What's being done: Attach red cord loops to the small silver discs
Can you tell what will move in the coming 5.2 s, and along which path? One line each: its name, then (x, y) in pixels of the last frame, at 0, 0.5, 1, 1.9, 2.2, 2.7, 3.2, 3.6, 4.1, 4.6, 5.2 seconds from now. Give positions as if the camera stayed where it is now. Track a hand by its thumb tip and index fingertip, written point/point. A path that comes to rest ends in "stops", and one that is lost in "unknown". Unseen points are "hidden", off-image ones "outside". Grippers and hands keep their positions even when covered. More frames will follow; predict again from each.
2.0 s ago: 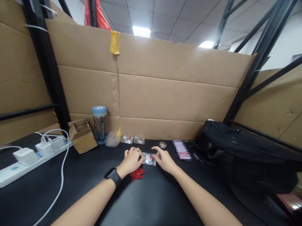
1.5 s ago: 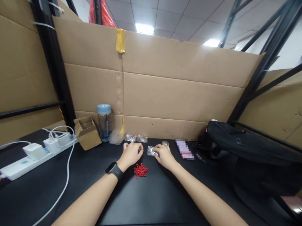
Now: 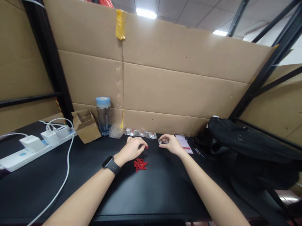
small clear plastic bag: hidden hidden hidden hidden hidden hidden hidden hidden (143, 137) (149, 144) (148, 143)
small silver disc: (164, 141) (154, 148) (155, 147) (154, 144) (156, 147) (158, 155) (160, 153) stops
red cord loop: (146, 148) (150, 147) (150, 147) (149, 144) (151, 146) (154, 151) (161, 150) stops
left hand: (145, 145)/(148, 147) (152, 147)/(151, 147) (152, 147)/(152, 147) (151, 145)/(151, 145) (152, 146)/(152, 146) (156, 155)/(156, 152) (138, 143)/(138, 139) (123, 134)/(123, 132) (140, 139)/(141, 137) (145, 143)/(146, 139) (150, 161)/(148, 165)
right hand: (160, 146)/(160, 141) (152, 154)/(154, 143) (152, 154)/(155, 142) (154, 147)/(154, 146) (155, 147)/(154, 150) (158, 152)/(157, 153) (163, 150)/(163, 152) (164, 151)/(165, 152) (164, 152)/(165, 154) (167, 142)/(163, 138) (168, 145)/(167, 140)

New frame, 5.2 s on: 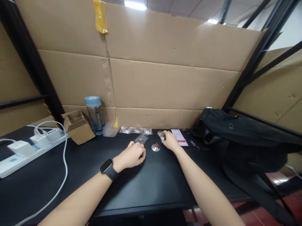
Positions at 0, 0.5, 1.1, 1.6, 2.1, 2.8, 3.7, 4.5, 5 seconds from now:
small silver disc: (156, 148) (156, 148) (156, 148) (156, 148) hidden hidden (154, 148) (156, 149) (155, 137)
small silver disc: (162, 136) (158, 133) (147, 138) (146, 140) (148, 143) (150, 145) (149, 155) (150, 152) (142, 138)
red cord loop: (157, 145) (157, 145) hidden hidden hidden hidden (156, 145) (157, 146) (157, 137)
red cord loop: hidden (145, 140) (146, 140) (145, 141) (147, 143) (148, 145) (148, 153) (149, 149) (141, 137)
left hand: (144, 156)/(142, 160) (145, 140)/(145, 140) (146, 140)/(147, 141) (145, 141)/(146, 141) (146, 143)/(147, 143) (149, 147)/(148, 145) (148, 152)/(147, 154) (148, 149)/(148, 152) (141, 137)/(142, 138)
right hand: (163, 139)/(162, 135) (157, 136)/(159, 131) (150, 144)/(153, 138) (148, 144)/(149, 141) (147, 144)/(147, 145) (151, 144)/(150, 145) (157, 147)/(155, 147) (160, 147)/(158, 150) (156, 136)/(157, 137)

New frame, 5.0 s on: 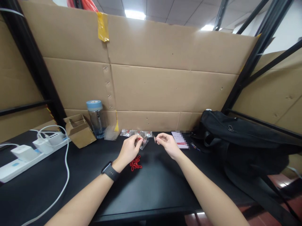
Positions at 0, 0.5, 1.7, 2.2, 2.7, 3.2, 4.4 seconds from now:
small clear plastic bag: (143, 144) hidden (143, 143) (144, 145) (151, 149) stops
small silver disc: (155, 139) (151, 141) (151, 143) (156, 140) (163, 150) (159, 150) hidden
small silver disc: (143, 141) (146, 142) (150, 143) (155, 140) (162, 151) hidden hidden
red cord loop: (157, 139) (152, 142) hidden (159, 141) (165, 148) hidden hidden
red cord loop: (141, 140) (144, 142) (148, 145) (153, 141) (163, 148) hidden hidden
left hand: (142, 140)/(143, 141) (145, 142)/(146, 144) (141, 150)/(142, 140) (146, 153)/(148, 146) (151, 163)/(155, 157) (150, 163)/(156, 158) (149, 163)/(156, 160)
right hand: (156, 139)/(157, 140) (152, 141)/(153, 142) (151, 150)/(151, 140) (155, 146)/(154, 137) (162, 156)/(160, 151) (156, 157)/(157, 152) (153, 151)/(155, 144)

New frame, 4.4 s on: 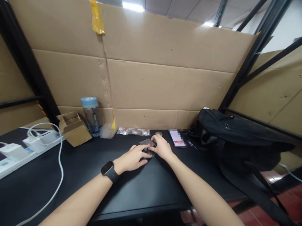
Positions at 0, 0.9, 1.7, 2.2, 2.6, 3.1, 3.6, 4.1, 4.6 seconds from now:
small clear plastic bag: (148, 148) (147, 147) (145, 141) (146, 141) (148, 144) (149, 146) (144, 145) (144, 143) (143, 143)
left hand: (146, 161)/(154, 158) (142, 150)/(148, 141) (141, 146)/(141, 138) (141, 143)/(142, 139) (145, 151)/(149, 144) (145, 151)/(149, 145) (140, 150)/(144, 137) (140, 145)/(140, 131) (139, 142)/(139, 131)
right hand: (150, 149)/(152, 142) (155, 148)/(151, 145) (150, 145)/(152, 143) (152, 143)/(150, 141) (155, 146)/(151, 146) (156, 148)/(152, 143) (150, 151)/(146, 143) (149, 151)/(146, 139) (148, 146)/(148, 136)

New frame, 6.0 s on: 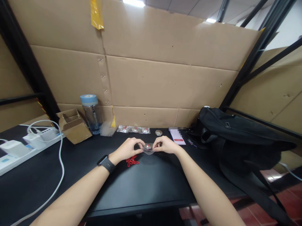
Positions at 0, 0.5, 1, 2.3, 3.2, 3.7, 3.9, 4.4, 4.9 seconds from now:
small clear plastic bag: (148, 148) (150, 147) (148, 144) (147, 137) (153, 129) stops
small silver disc: (159, 132) (159, 132) (159, 132) (159, 132) (159, 132) (159, 132) (161, 132) (165, 135) (163, 131)
left hand: (144, 150)/(146, 146) (146, 151)/(145, 153) (145, 145)/(141, 149) (142, 140)/(142, 142) (136, 144)/(137, 144) stops
right hand: (153, 151)/(153, 149) (155, 150)/(155, 151) (155, 146)/(156, 147) (147, 142)/(147, 138) (154, 132)/(158, 130) (166, 137)/(162, 133) (166, 137)/(162, 131) (170, 139)/(165, 134) (164, 135)/(161, 130)

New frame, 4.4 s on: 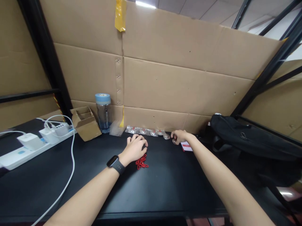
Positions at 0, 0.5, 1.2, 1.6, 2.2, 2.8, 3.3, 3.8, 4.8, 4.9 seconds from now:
small silver disc: (174, 140) (172, 135) (168, 134) (171, 141) (173, 146) (169, 143) (161, 145) stops
red cord loop: hidden hidden hidden hidden hidden (151, 146) (157, 146) (155, 147) stops
left hand: (146, 148)/(147, 147) (146, 148)/(147, 148) (147, 149)/(148, 148) (143, 148)/(144, 146) (145, 154)/(143, 154) (152, 144)/(151, 146) (157, 148)/(157, 146) stops
right hand: (178, 144)/(172, 139) (172, 139)/(169, 134) (166, 139)/(166, 133) (171, 143)/(170, 138) (174, 147)/(171, 145) (169, 147)/(168, 140) (160, 152)/(161, 141) (159, 154)/(160, 142) (161, 147)/(160, 148) (161, 147)/(160, 148)

